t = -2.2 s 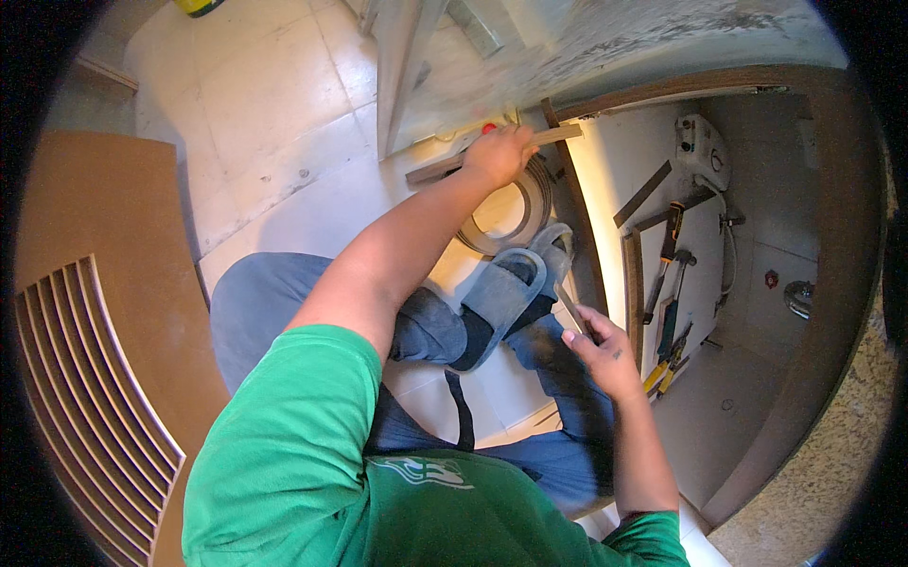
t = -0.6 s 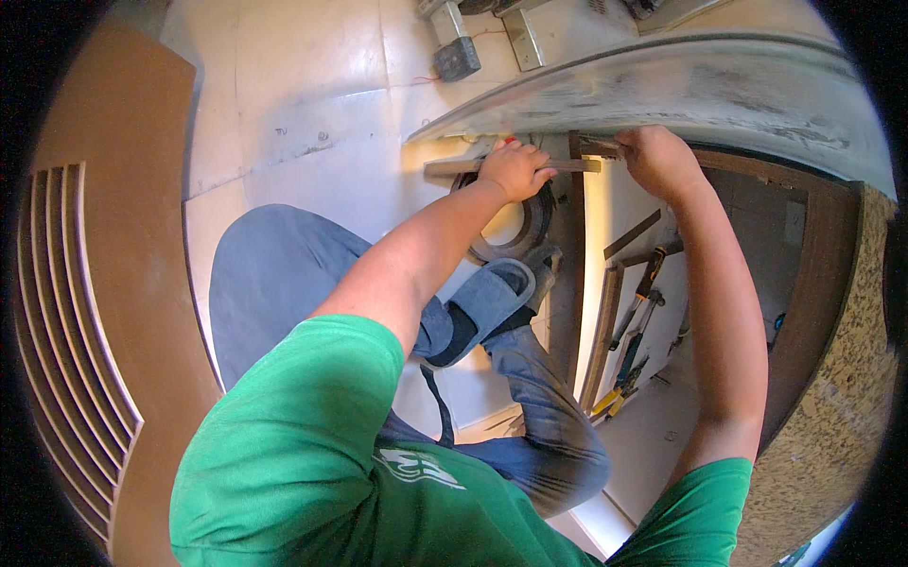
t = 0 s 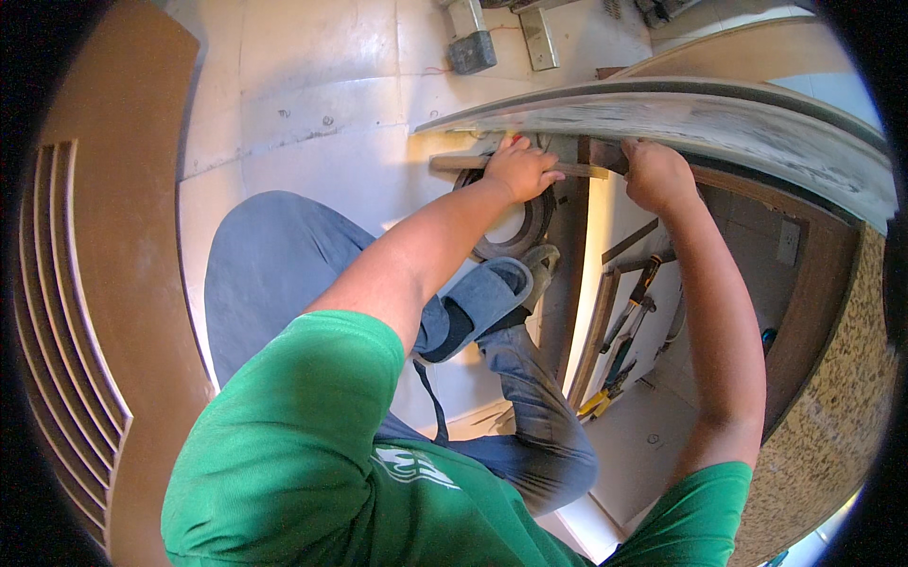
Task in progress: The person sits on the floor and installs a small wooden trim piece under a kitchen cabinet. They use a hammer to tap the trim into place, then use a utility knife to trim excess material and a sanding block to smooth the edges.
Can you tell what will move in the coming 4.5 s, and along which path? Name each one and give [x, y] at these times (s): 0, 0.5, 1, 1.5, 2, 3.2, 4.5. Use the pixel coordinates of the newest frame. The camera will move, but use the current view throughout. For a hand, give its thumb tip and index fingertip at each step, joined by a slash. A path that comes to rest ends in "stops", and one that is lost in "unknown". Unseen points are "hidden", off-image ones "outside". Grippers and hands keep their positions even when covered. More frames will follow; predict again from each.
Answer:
right hand: [635, 169]/[630, 155] [631, 160]/[621, 153] [635, 163]/[624, 150] [638, 161]/[623, 150] [639, 162]/[621, 148] [616, 156]/[617, 156] [617, 163]/[613, 157]

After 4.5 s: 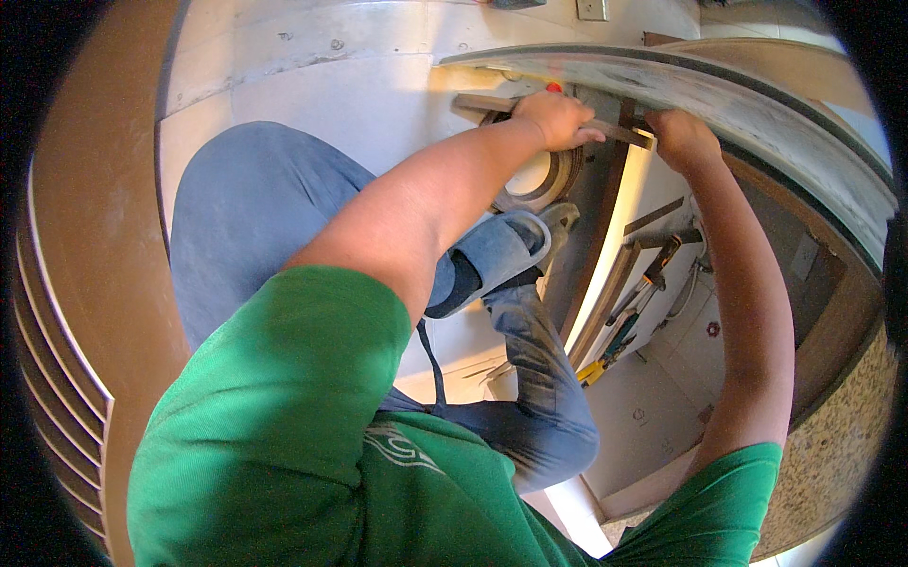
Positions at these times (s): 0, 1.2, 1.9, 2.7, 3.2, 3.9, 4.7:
short wood-grain edge banding strip: [553, 118] [519, 110] [545, 113] [560, 115] [566, 121] [569, 121] [482, 143]
flat metal trimming blade: [645, 125] [602, 300] [542, 339] [536, 328] [623, 258] [574, 310] [549, 312]
left hand: [602, 139]/[578, 121] [565, 129]/[550, 111] [563, 131]/[554, 102] [585, 130]/[562, 113] [589, 135]/[566, 116] [589, 134]/[569, 115] [502, 166]/[492, 148]
right hand: [660, 135]/[655, 128] [609, 314]/[604, 282] [538, 340]/[542, 322] [532, 329]/[534, 313] [628, 270]/[625, 253] [575, 313]/[573, 296] [553, 317]/[549, 301]

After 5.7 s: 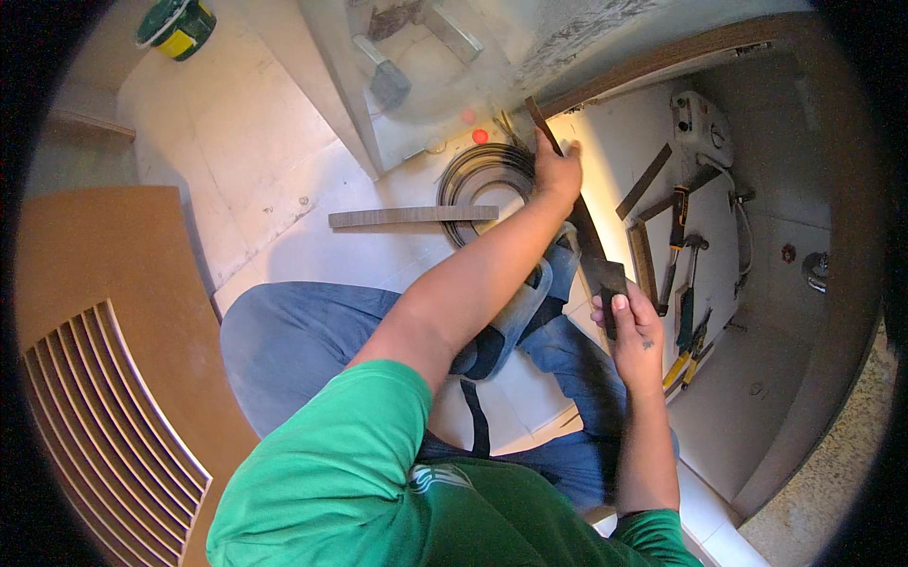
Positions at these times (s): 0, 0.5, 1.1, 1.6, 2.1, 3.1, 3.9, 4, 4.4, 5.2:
flat metal trimming blade: [614, 298] [607, 130] [548, 102] [558, 107] [562, 105] [540, 118] [568, 387] [568, 379] [562, 378] [560, 378]
left hand: [572, 143]/[541, 122] [584, 161]/[531, 126] [587, 172]/[545, 129] [587, 172]/[549, 130] [588, 170]/[550, 125] [587, 167]/[550, 126] [539, 108]/[535, 112] [537, 109]/[533, 115] [527, 116]/[525, 116] [526, 115]/[522, 114]
right hand: [620, 293]/[612, 280] [627, 161]/[613, 126] [564, 97]/[558, 97] [567, 94]/[575, 94] [574, 100]/[573, 99] [572, 128]/[548, 111] [569, 387]/[563, 371] [570, 381]/[562, 366] [563, 379]/[557, 363] [562, 377]/[555, 362]

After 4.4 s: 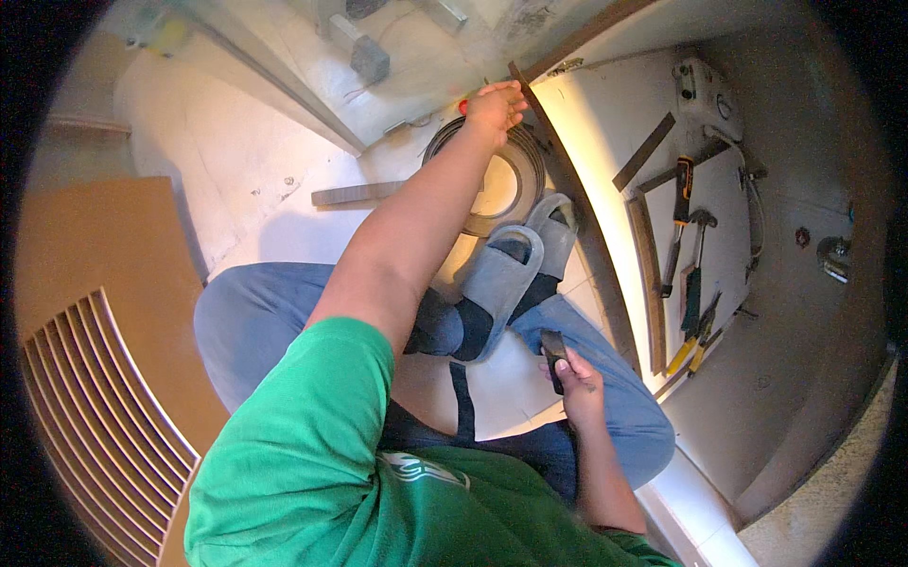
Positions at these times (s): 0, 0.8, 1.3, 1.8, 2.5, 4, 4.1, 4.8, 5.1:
flat metal trimming blade: [556, 361] [554, 361] [551, 362] [553, 361] [553, 362] [553, 361] [553, 360] [553, 358] [575, 341]
left hand: [517, 85]/[515, 85] [515, 83]/[512, 83] [520, 80]/[514, 83] [511, 86]/[512, 84] [510, 87]/[511, 81] [502, 86]/[509, 95] [505, 95]/[505, 104] [516, 113]/[517, 82] [469, 148]/[467, 135]
right hand: [557, 362]/[551, 345] [555, 361]/[549, 344] [552, 364]/[547, 344] [554, 362]/[549, 343] [554, 362]/[548, 344] [555, 362]/[550, 344] [555, 361]/[549, 345] [557, 356]/[547, 339] [590, 340]/[573, 317]

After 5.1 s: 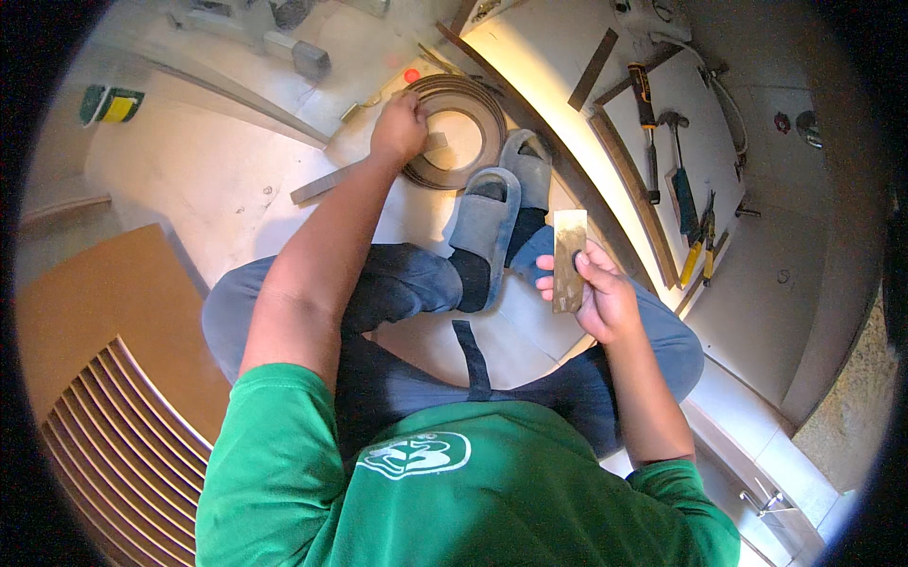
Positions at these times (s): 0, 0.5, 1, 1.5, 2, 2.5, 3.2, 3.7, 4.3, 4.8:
flat metal trimming blade: [569, 261] [564, 215] [547, 123] [542, 115] [539, 112] [538, 111] [541, 116] [541, 113] [544, 110] [533, 115]
left hand: [424, 112]/[420, 101] [422, 112]/[416, 108] [498, 139]/[491, 139] [537, 218]/[537, 201] [512, 305]/[502, 291] [509, 303]/[498, 288] [513, 303]/[502, 286] stops
right hand: [583, 256]/[561, 239] [581, 202]/[560, 192] [543, 137]/[556, 103] [541, 126]/[543, 105] [537, 122]/[540, 102] [536, 121]/[539, 103] [538, 125]/[545, 108] [536, 121]/[545, 105] [534, 117]/[547, 103] [524, 124]/[541, 106]

